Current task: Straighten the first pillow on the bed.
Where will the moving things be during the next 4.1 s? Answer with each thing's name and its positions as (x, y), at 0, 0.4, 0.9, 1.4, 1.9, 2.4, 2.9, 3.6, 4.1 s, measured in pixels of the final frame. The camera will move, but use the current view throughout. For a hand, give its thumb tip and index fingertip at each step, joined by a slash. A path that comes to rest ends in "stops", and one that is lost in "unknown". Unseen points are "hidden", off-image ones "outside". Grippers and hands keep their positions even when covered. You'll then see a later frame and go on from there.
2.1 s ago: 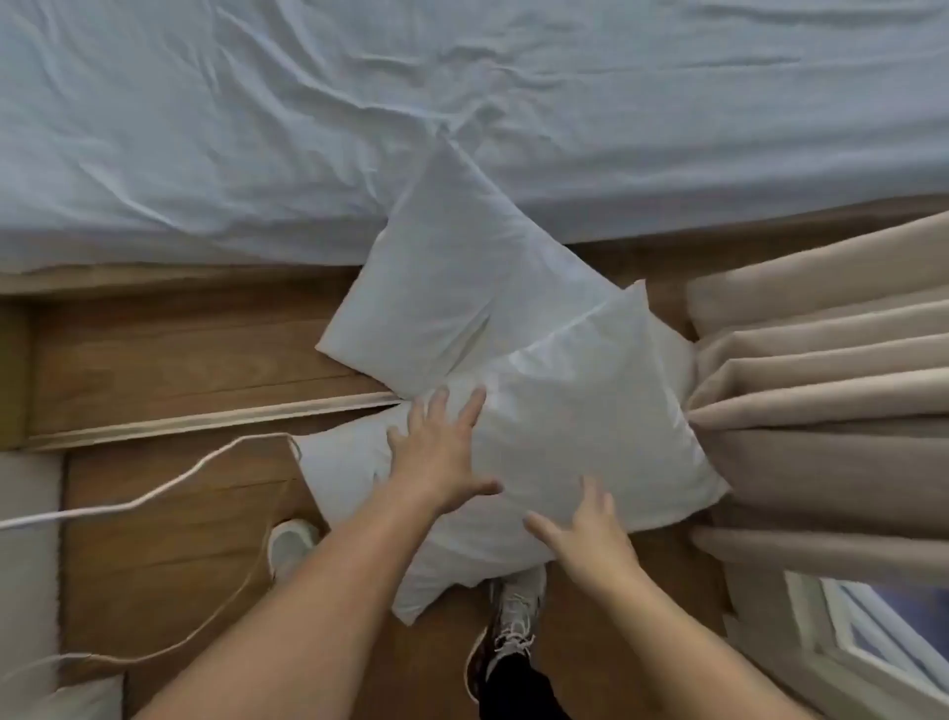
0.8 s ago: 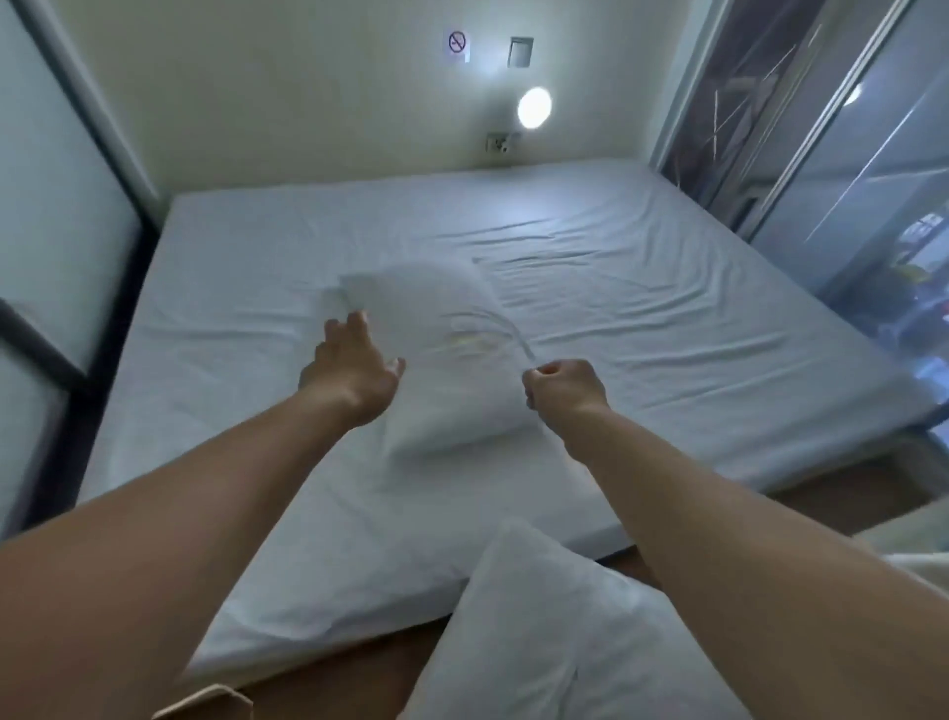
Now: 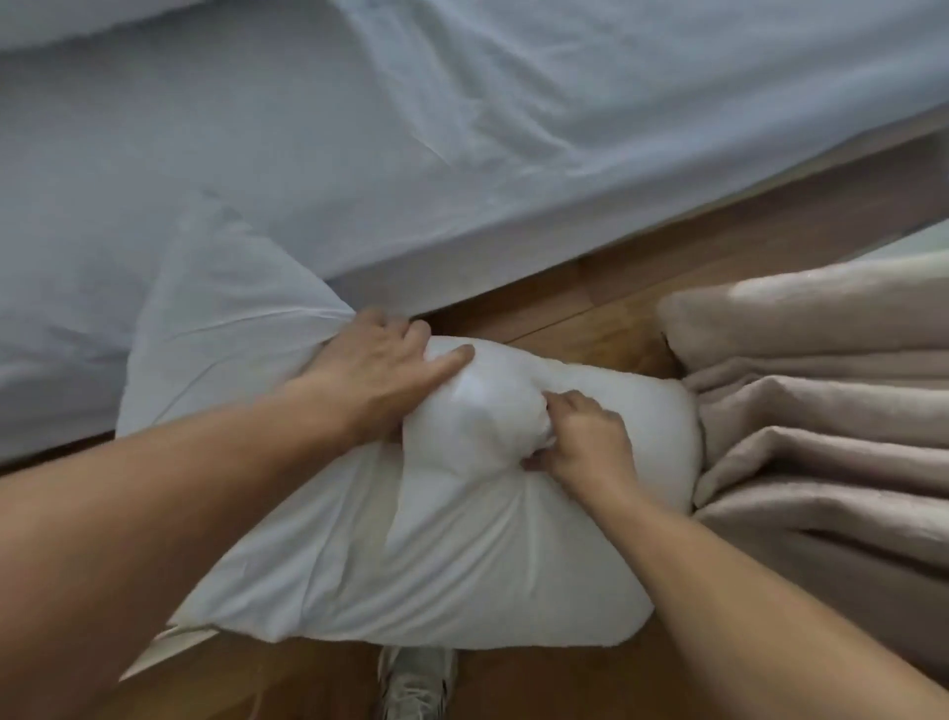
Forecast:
white pillow with gold lettering: (415, 482) (370, 378) hidden outside outside hidden outside outside outside
left hand: (411, 410)/(466, 340) (328, 139)/(427, 126) unknown
right hand: (528, 457)/(547, 403) (633, 276)/(690, 280) unknown

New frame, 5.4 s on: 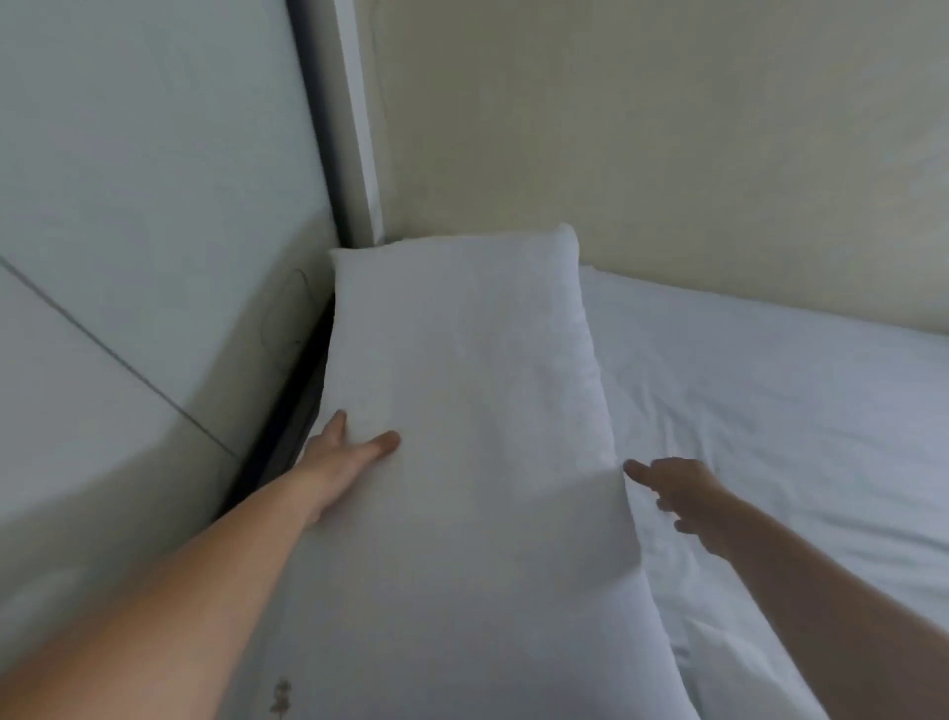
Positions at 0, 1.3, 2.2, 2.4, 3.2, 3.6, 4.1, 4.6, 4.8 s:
white pillow with gold lettering: (467, 482) (535, 511) (520, 433) (515, 424) (514, 419) (517, 436) (521, 483) (557, 529) (498, 500)
left hand: (400, 430)/(342, 412) (564, 597)/(519, 497) (462, 414)/(368, 402) (444, 408)/(393, 397) (434, 418)/(371, 407) (470, 482)/(434, 436) (512, 572)/(503, 502) (420, 644)/(435, 538) (367, 609)/(407, 533)
right hand: (619, 466)/(637, 484) (548, 453)/(555, 421) (575, 385)/(628, 378) (584, 394)/(621, 403) (598, 400)/(644, 378) (613, 489)/(651, 484) (538, 614)/(560, 542) (633, 707)/(692, 591) (587, 675)/(644, 591)

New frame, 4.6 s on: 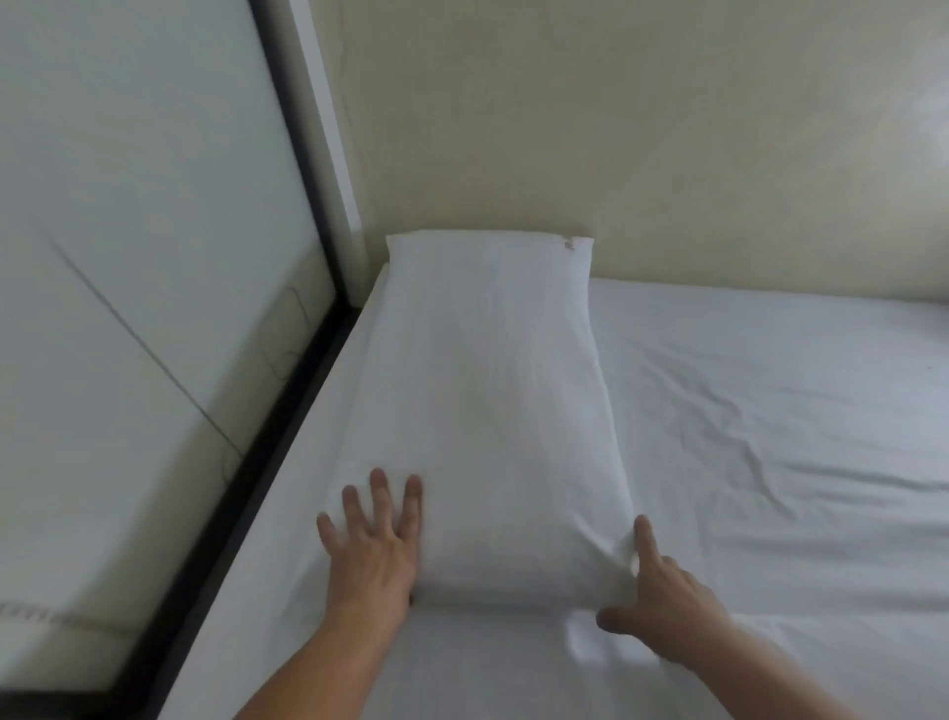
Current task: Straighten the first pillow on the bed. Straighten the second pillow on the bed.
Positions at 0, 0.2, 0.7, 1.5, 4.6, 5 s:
white pillow with gold lettering: (848, 671) (848, 671) (848, 671) (848, 671) outside outside
white pillow with gold lettering: (489, 423) (479, 408) (464, 420) (463, 410) stops
left hand: (399, 581)/(402, 470) (350, 551)/(379, 470) (410, 600)/(402, 514) outside unknown
right hand: (594, 614)/(644, 512) (554, 597)/(603, 518) (542, 626)/(534, 524) outside outside outside

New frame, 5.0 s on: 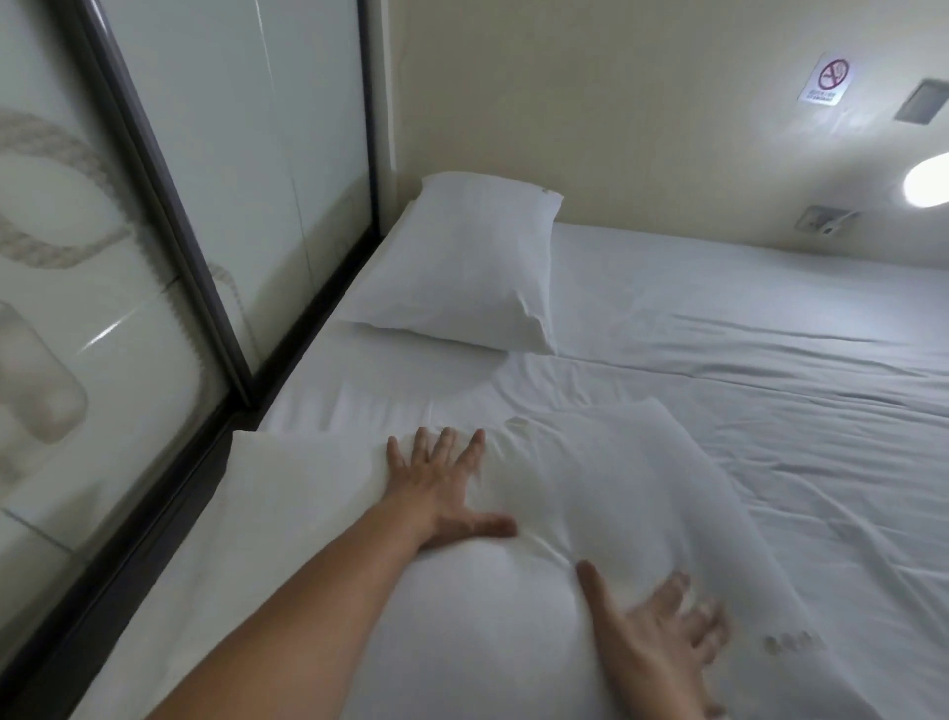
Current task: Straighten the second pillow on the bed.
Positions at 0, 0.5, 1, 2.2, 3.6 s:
white pillow with gold lettering: (497, 586) (527, 529) (459, 499) (370, 615) (390, 558)
left hand: (517, 522)/(478, 427) (474, 431)/(484, 409) (343, 491)/(296, 502) (339, 529)/(315, 462) (355, 510)/(354, 493)
right hand: (583, 558)/(679, 570) (634, 476)/(635, 457) (543, 505)/(583, 512) (414, 565)/(449, 492) (474, 504)/(509, 556)

